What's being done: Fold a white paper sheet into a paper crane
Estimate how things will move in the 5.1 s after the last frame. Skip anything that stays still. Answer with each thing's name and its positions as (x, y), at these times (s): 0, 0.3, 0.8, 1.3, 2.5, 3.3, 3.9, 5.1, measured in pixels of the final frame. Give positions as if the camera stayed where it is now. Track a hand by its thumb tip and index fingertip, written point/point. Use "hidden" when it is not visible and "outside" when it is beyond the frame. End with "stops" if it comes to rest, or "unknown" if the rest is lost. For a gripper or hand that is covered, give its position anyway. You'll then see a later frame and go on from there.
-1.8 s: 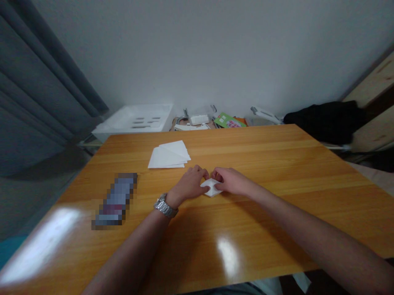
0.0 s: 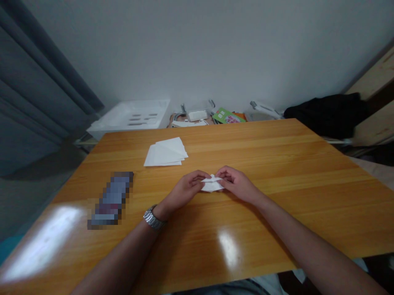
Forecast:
folded white origami paper: (212, 184) (214, 185) (212, 192) (213, 192) (210, 198) (213, 187) (216, 190) (217, 192)
left hand: (206, 185)/(210, 179) (206, 184)/(210, 179) (212, 185)/(211, 183) (209, 185)/(209, 183) (210, 185)/(209, 188) (204, 182)/(208, 179) (208, 180)/(210, 179) (209, 182)/(209, 183)
right hand: (217, 181)/(217, 179) (217, 179)/(218, 178) (216, 185)/(214, 179) (217, 181)/(218, 182) (215, 187)/(215, 190) (216, 183)/(215, 183) (215, 182)/(217, 189) (216, 186)/(216, 190)

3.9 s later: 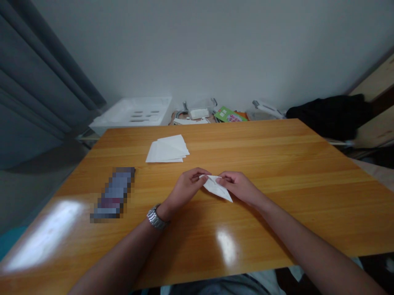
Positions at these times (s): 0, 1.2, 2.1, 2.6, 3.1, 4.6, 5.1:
folded white origami paper: (216, 187) (218, 189) (218, 190) (218, 185) (217, 187) (211, 197) (208, 183)
left hand: (209, 177)/(211, 176) (210, 179)/(210, 180) (213, 181)/(212, 182) (203, 175)/(207, 168) (210, 179)/(210, 182) (211, 185)/(212, 185) (204, 174)/(204, 176)
right hand: (216, 180)/(217, 186) (217, 183)/(216, 187) (218, 182)/(215, 186) (219, 178)/(219, 183) (217, 180)/(216, 183) (218, 184)/(215, 185) (217, 179)/(216, 175)

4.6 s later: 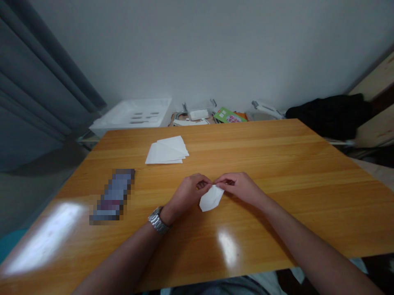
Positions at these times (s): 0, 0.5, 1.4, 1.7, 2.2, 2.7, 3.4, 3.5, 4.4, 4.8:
folded white origami paper: (211, 198) (208, 184) (213, 177) (214, 183) (215, 185) (215, 184) (212, 180) stops
left hand: (211, 186)/(212, 186) (204, 175)/(203, 177) (212, 180)/(205, 176) (209, 180)/(207, 173) (211, 182)/(212, 180) (211, 185)/(214, 181) (208, 178)/(208, 175) (207, 178)/(208, 175) (207, 178)/(208, 175) (208, 180)/(208, 179)
right hand: (217, 185)/(215, 186) (217, 180)/(215, 176) (221, 176)/(217, 172) (222, 178)/(216, 177) (218, 180)/(215, 179) (218, 182)/(216, 180) (220, 177)/(218, 172) (220, 177)/(218, 173) (222, 176)/(217, 172) (217, 179)/(216, 177)

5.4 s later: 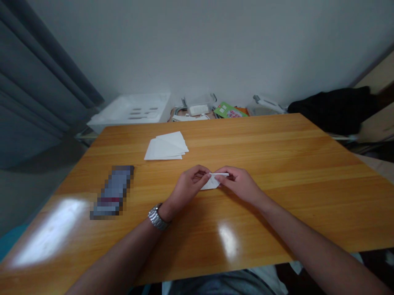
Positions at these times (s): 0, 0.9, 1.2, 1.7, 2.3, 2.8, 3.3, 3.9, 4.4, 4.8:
folded white origami paper: (212, 181) (213, 180) (213, 182) (211, 187) (209, 186) (209, 188) (213, 181) (216, 178) (216, 175) (218, 174)
left hand: (211, 175)/(210, 176) (213, 177)/(209, 176) (214, 178)/(210, 178) (212, 177)/(210, 181) (208, 176)/(208, 180) (211, 179)/(209, 182) (209, 176)/(209, 178) (210, 174)/(208, 175) (205, 169)/(207, 173) (205, 175)/(211, 170)
right hand: (216, 177)/(214, 178) (216, 174)/(217, 176) (215, 176)/(216, 180) (214, 178)/(214, 182) (218, 180)/(213, 183) (215, 181)/(212, 184) (219, 175)/(218, 179) (219, 173)/(218, 176) (220, 170)/(220, 173) (223, 168)/(221, 171)

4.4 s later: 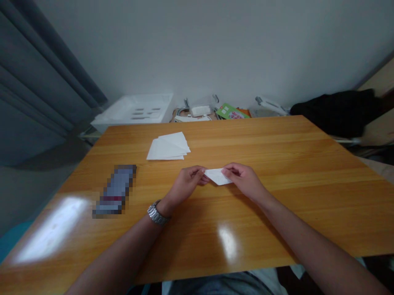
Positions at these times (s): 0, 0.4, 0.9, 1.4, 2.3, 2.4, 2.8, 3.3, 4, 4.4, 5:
folded white origami paper: (217, 176) (220, 175) (219, 172) (213, 170) (212, 171) (212, 170) (213, 170) (216, 169) (211, 171) (210, 174) (210, 175)
left hand: (207, 170)/(209, 174) (207, 176)/(213, 170) (216, 192)/(219, 177) (215, 190)/(215, 172) (206, 188)/(207, 172) (205, 188)/(205, 172) (210, 187)/(216, 172) (208, 187)/(214, 173) (210, 189)/(211, 174) (208, 186)/(212, 176) (210, 181)/(210, 180)
right hand: (222, 171)/(221, 174) (225, 169)/(223, 172) (224, 167)/(220, 164) (216, 180)/(214, 167) (213, 182)/(213, 165) (212, 182)/(213, 165) (213, 181)/(213, 165) (222, 178)/(222, 163) (220, 175)/(213, 170) (218, 180)/(211, 178) (216, 180)/(213, 181)

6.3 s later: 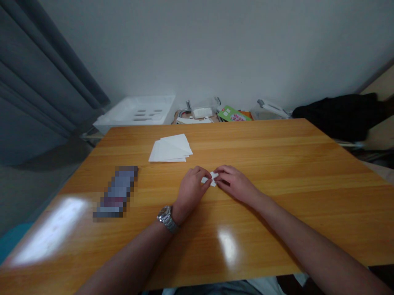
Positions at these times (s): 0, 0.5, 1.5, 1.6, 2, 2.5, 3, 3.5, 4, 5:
left hand: (210, 180)/(211, 179) (211, 188)/(214, 180) (213, 197)/(216, 180) (216, 199)/(216, 180) (211, 191)/(211, 177) (211, 188)/(210, 175) (203, 183)/(210, 175) (212, 187)/(213, 182) (212, 185)/(212, 184) (210, 180)/(211, 181)
right hand: (216, 182)/(215, 184) (220, 186)/(213, 179) (224, 186)/(218, 179) (223, 186)/(218, 179) (220, 198)/(213, 189) (222, 190)/(215, 181) (220, 187)/(212, 181) (218, 185)/(213, 184) stops

